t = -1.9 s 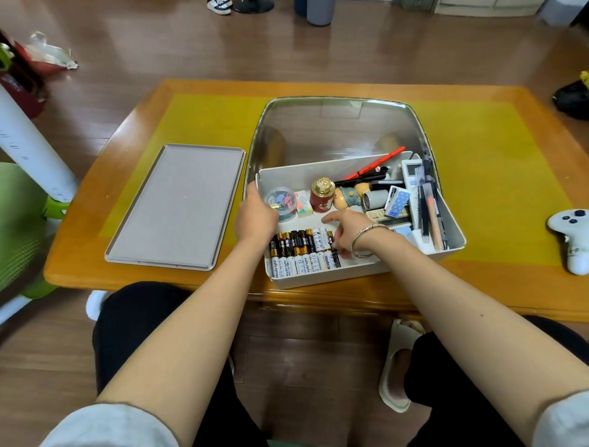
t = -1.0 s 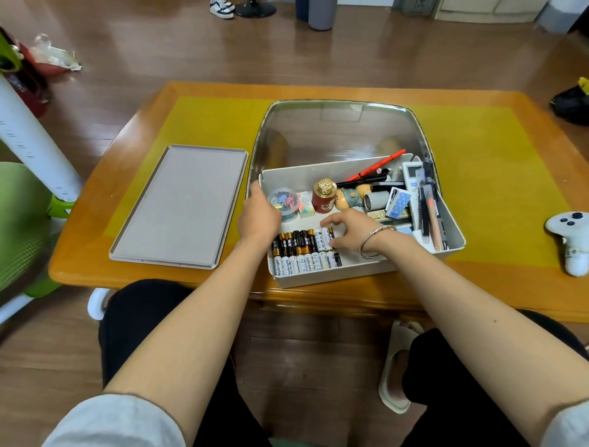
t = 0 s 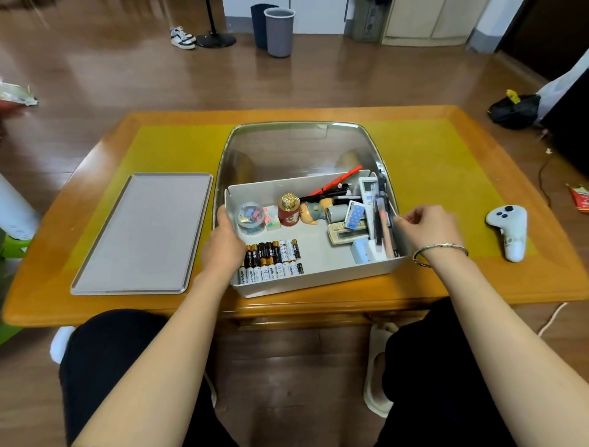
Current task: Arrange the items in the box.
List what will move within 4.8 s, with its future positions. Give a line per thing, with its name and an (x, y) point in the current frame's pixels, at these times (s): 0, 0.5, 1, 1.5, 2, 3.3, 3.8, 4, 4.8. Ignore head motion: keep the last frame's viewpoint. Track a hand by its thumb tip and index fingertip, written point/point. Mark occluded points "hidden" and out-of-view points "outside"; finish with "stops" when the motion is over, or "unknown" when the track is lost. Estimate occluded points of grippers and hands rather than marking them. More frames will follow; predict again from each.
dark gray pen: (391, 229) (385, 218) (378, 188) (280, 223) (272, 228) (275, 239) stops
left hand: (240, 235)/(223, 203) (238, 235)/(222, 205) (240, 233)/(223, 205) (270, 229)/(265, 212) (253, 226)/(255, 216) (286, 248)/(269, 229) (283, 254)/(270, 233) (284, 259)/(270, 234) (284, 260)/(275, 234)
right hand: (395, 217)/(403, 227) (394, 233)/(393, 231) (387, 207)/(385, 200) (301, 226)/(297, 220) (296, 226)/(296, 224) (302, 232)/(288, 234) (309, 236)/(290, 230) (308, 238)/(296, 237) (304, 253)/(289, 242)

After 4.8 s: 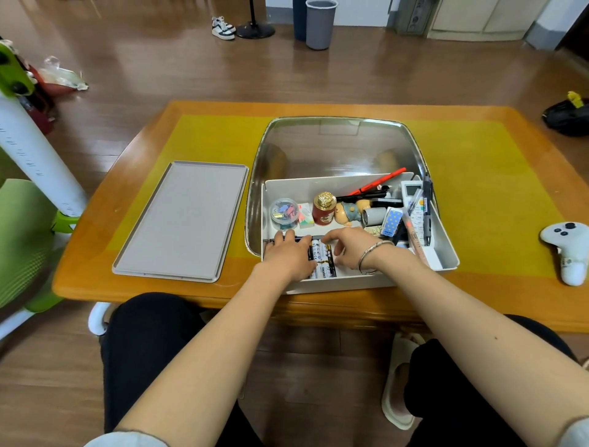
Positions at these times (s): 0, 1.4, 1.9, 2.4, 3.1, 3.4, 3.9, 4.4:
dark gray pen with clip: (427, 206) (421, 180) (339, 205) (300, 190) (307, 220) (308, 221) (304, 231) (304, 232)
black pen with clear cap: (407, 215) (407, 215) (415, 221) (428, 198) (342, 217) (336, 215) (324, 223) (322, 220)
left hand: (316, 260)/(308, 232) (291, 218)/(282, 190) (321, 214)/(318, 209) (282, 210)/(278, 203) (289, 219)/(297, 211) (287, 223)/(291, 212) (325, 252)/(302, 237) (320, 246)/(299, 225)
right hand: (338, 254)/(322, 241) (429, 210)/(433, 216) (414, 194)/(427, 201) (435, 179)/(439, 196) (329, 223)/(335, 220) (331, 223)/(342, 223) (337, 224)/(331, 224) (336, 228)/(321, 231)

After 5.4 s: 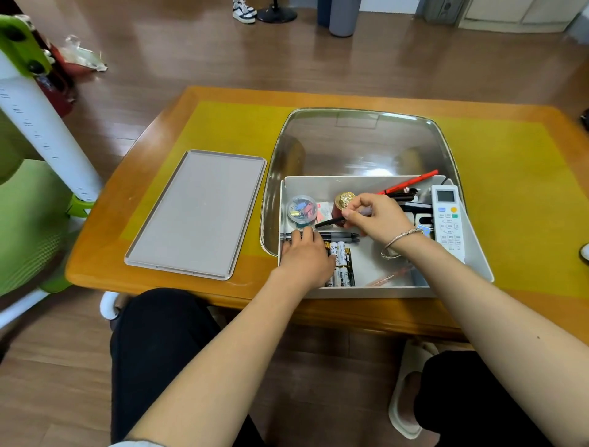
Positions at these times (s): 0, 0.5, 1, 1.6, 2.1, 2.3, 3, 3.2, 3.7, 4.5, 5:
black pen with clear cap: (343, 218) (326, 229) (327, 230) (329, 229) stops
pink pen: (390, 277) (390, 277) (390, 277) (390, 277) (390, 277) (390, 277) (390, 277) (395, 277) (383, 271) (401, 222) (383, 223)
left hand: (334, 252)/(316, 231) (330, 253)/(317, 235) (334, 252)/(314, 220) (335, 252)/(317, 221) (344, 245)/(324, 214) (345, 245)/(321, 216) (328, 236)/(309, 196) (326, 239)/(309, 197) (349, 247)/(350, 217) (337, 262)/(355, 248) (314, 257)/(315, 231)
right hand: (344, 212)/(347, 217) (338, 232)/(327, 225) (368, 238)/(353, 228) (363, 238)/(355, 234) (340, 212)/(341, 191) (338, 214)/(340, 193) (395, 260)/(390, 251) (393, 276)/(384, 265) (394, 257)/(390, 257) (409, 237)/(410, 234) (393, 229)/(391, 225)

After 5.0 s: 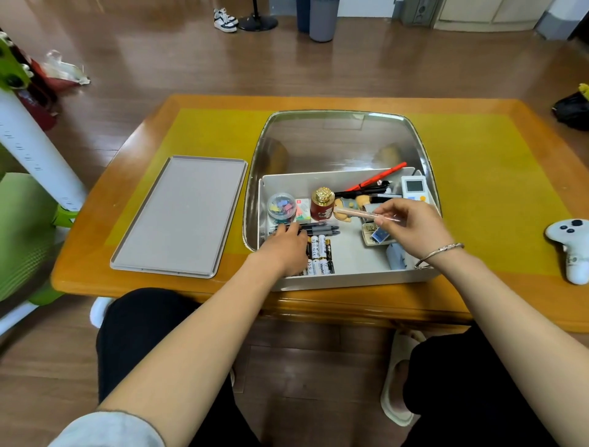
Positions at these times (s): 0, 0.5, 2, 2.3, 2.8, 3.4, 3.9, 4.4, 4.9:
pink pen: (364, 215) (343, 214) (303, 224) stops
red pen: (376, 177) (376, 177) (381, 181) (386, 179) (391, 161) (342, 200) (304, 206) (310, 229) (306, 228)
left hand: (302, 251)/(303, 227) (304, 258)/(301, 229) (324, 248)/(312, 229) (323, 251)/(311, 234) (321, 252)/(311, 233) (328, 225)/(324, 221) (312, 208)/(303, 203) (322, 240)/(314, 240) (328, 249)/(314, 234)
right hand: (375, 220)/(373, 216) (356, 217)/(353, 214) (395, 183)/(397, 170) (407, 169)/(414, 158) (418, 147)/(416, 146) (350, 184)/(349, 175) (315, 246)/(319, 230) (340, 226)/(339, 225) (343, 218)/(338, 216)

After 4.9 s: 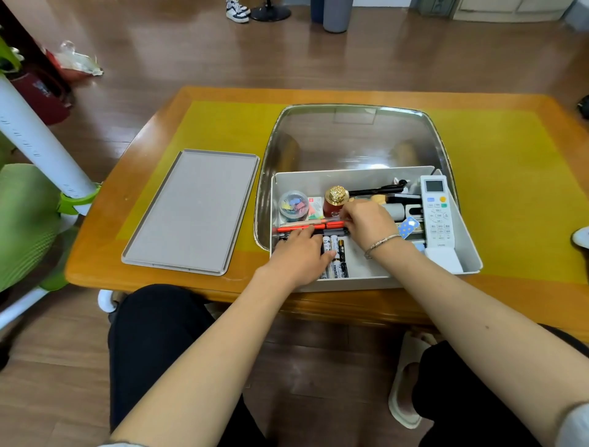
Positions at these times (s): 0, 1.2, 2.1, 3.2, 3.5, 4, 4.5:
black marker pen: (375, 191) (363, 182) (310, 233) (344, 236) stops
left hand: (333, 248)/(319, 232) (334, 252)/(315, 224) (338, 257)/(317, 243) (334, 255)/(313, 227) (330, 259)/(320, 225) (329, 259)/(319, 224) (334, 246)/(332, 213)
right hand: (349, 216)/(344, 214) (387, 182)/(390, 178) (342, 227)/(333, 220) (385, 210)/(377, 203) (412, 218)/(414, 213) (401, 223)/(414, 233) (409, 213)/(407, 205)

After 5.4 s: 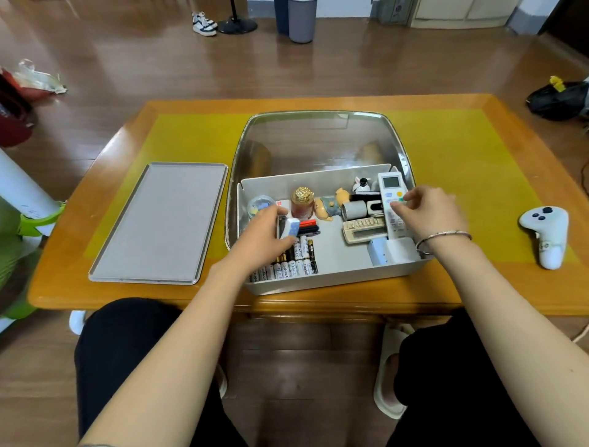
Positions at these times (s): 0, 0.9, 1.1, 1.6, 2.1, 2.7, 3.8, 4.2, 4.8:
small blue patterned box: (290, 229) hidden hidden hidden hidden hidden (272, 255) stops
white remote control: (396, 203) (396, 184) (397, 178) (353, 177) (308, 199) (304, 209) (331, 235) (337, 235) (340, 234)
beige rectangular device: (364, 230) (364, 230) (364, 230) (364, 230) (362, 229) (358, 221) (356, 215) stops
left hand: (296, 237)/(289, 210) (309, 230)/(308, 214) (321, 229)/(323, 218) (351, 216)/(338, 173) (304, 215)/(302, 204) (300, 220)/(295, 212) (320, 235)/(316, 228) (357, 250)/(337, 254) (387, 266)/(349, 257)
right hand: (392, 201)/(403, 201) (393, 210)/(404, 182) (400, 199)/(409, 184) (341, 193)/(357, 170) (358, 223)/(356, 203) (358, 223)/(350, 204) stops

